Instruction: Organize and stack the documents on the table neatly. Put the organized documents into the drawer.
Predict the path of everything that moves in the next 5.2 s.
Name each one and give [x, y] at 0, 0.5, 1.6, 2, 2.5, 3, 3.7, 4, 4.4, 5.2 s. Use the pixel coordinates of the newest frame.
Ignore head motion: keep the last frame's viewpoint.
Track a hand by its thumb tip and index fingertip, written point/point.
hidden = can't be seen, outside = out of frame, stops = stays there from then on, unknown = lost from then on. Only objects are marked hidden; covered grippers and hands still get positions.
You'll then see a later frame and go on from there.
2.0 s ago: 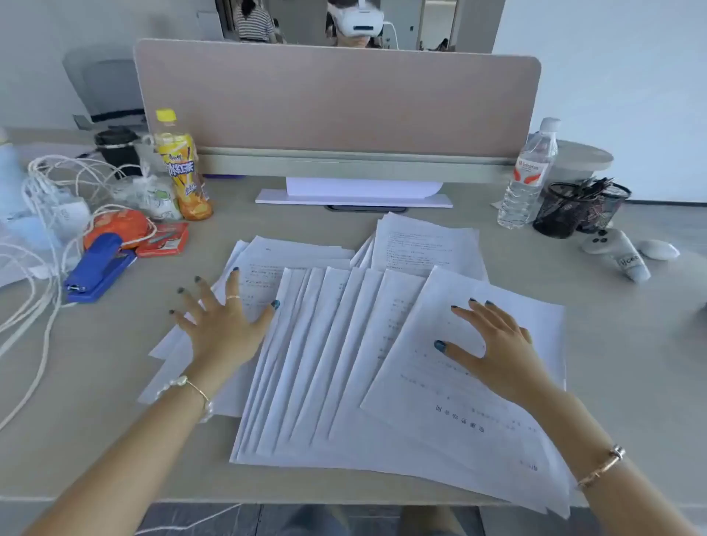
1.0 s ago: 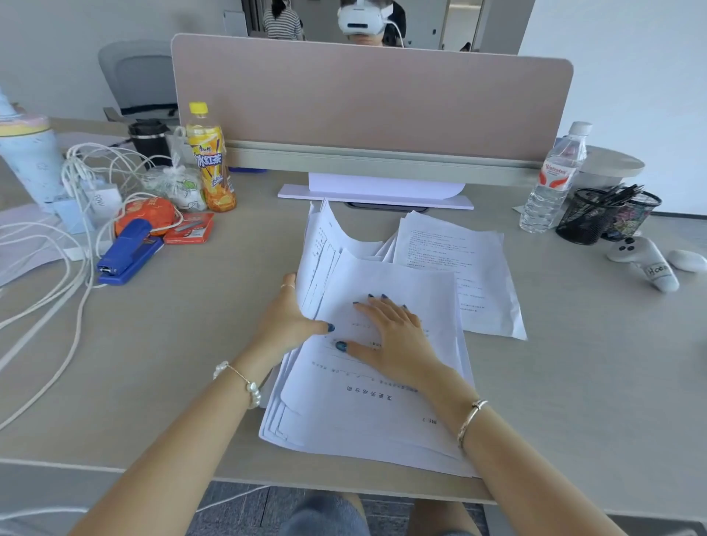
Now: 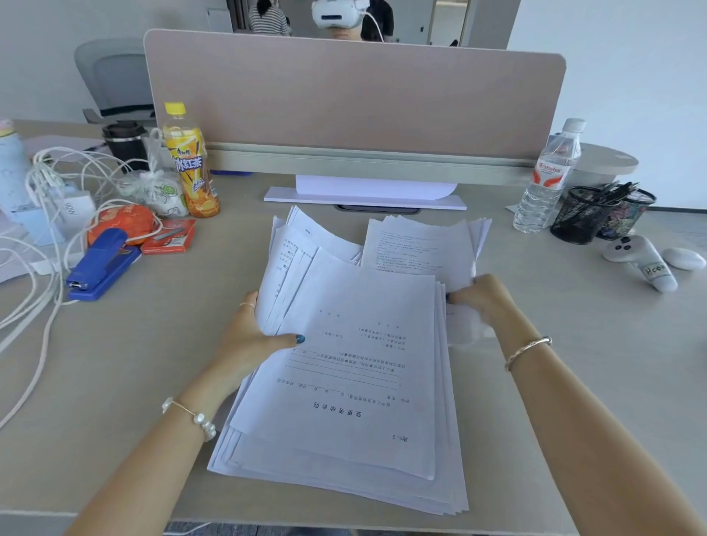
stack of white printed documents: [348, 359] [347, 362] [408, 327] [413, 275] [421, 226] [438, 162] [430, 235] [434, 244] [484, 236] outside
left hand: [303, 334]/[279, 289] [302, 333]/[278, 292] [357, 281]/[331, 282] [357, 284]/[330, 240] [364, 251]/[351, 223] [382, 219]/[370, 196] [383, 294]/[361, 266] [394, 309]/[380, 285] [424, 302]/[420, 292] outside
right hand: [439, 301]/[457, 300] [530, 285]/[538, 280] [446, 333]/[452, 319] [463, 292]/[481, 277] [476, 278]/[491, 229] [491, 226]/[541, 189] [439, 306]/[446, 307] [447, 320]/[456, 319] [496, 324]/[490, 334] outside

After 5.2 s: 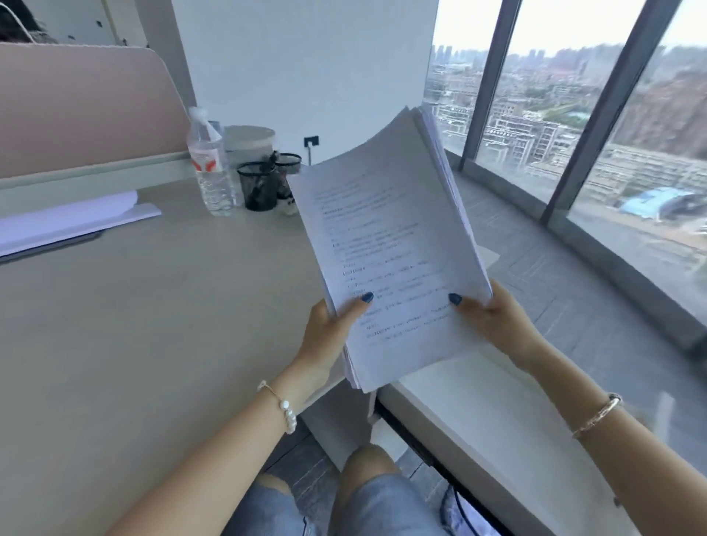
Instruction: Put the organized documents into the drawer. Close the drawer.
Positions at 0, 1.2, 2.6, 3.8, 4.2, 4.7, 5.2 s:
stack of white printed documents: [392, 254] [556, 406] [512, 417] [512, 417] [512, 417] [512, 417] hidden
light grey desk drawer: [497, 442] [497, 442] [497, 442] [501, 429] [469, 403] [445, 379] [431, 360]
left hand: [372, 294]/[372, 282] [470, 277]/[460, 272] [462, 277]/[457, 275] [475, 295]/[462, 277] [476, 294]/[461, 276] [470, 280]/[461, 278] [456, 276]/[453, 275]
right hand: [454, 294]/[450, 279] [622, 416]/[609, 405] [543, 434]/[546, 377] [611, 519]/[600, 420] [530, 449]/[534, 372] [462, 392]/[503, 336] [425, 368]/[468, 327]

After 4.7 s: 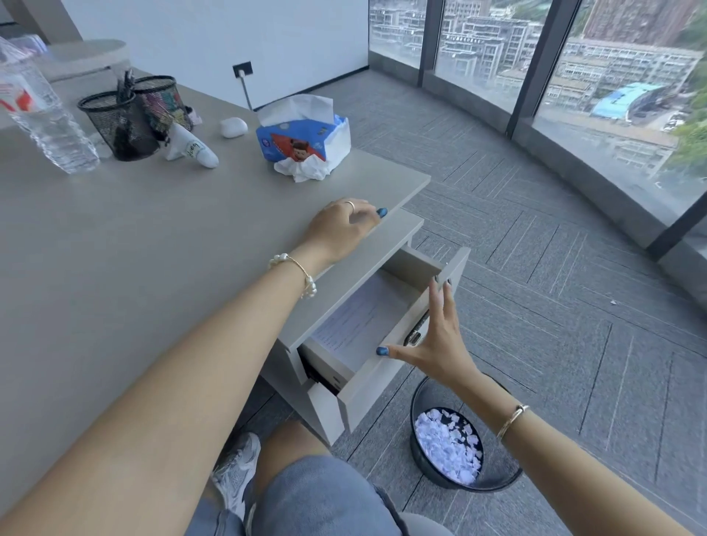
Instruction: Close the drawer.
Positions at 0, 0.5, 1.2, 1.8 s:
light grey desk drawer: [378, 329] [364, 307] [361, 294] [360, 299]
left hand: [381, 213]/[375, 211] [366, 211]/[367, 209] [367, 208]/[368, 204] [373, 221]/[363, 209]
right hand: [378, 350]/[429, 275] [342, 326]/[395, 269] [328, 316]/[382, 261] [337, 317]/[385, 262]

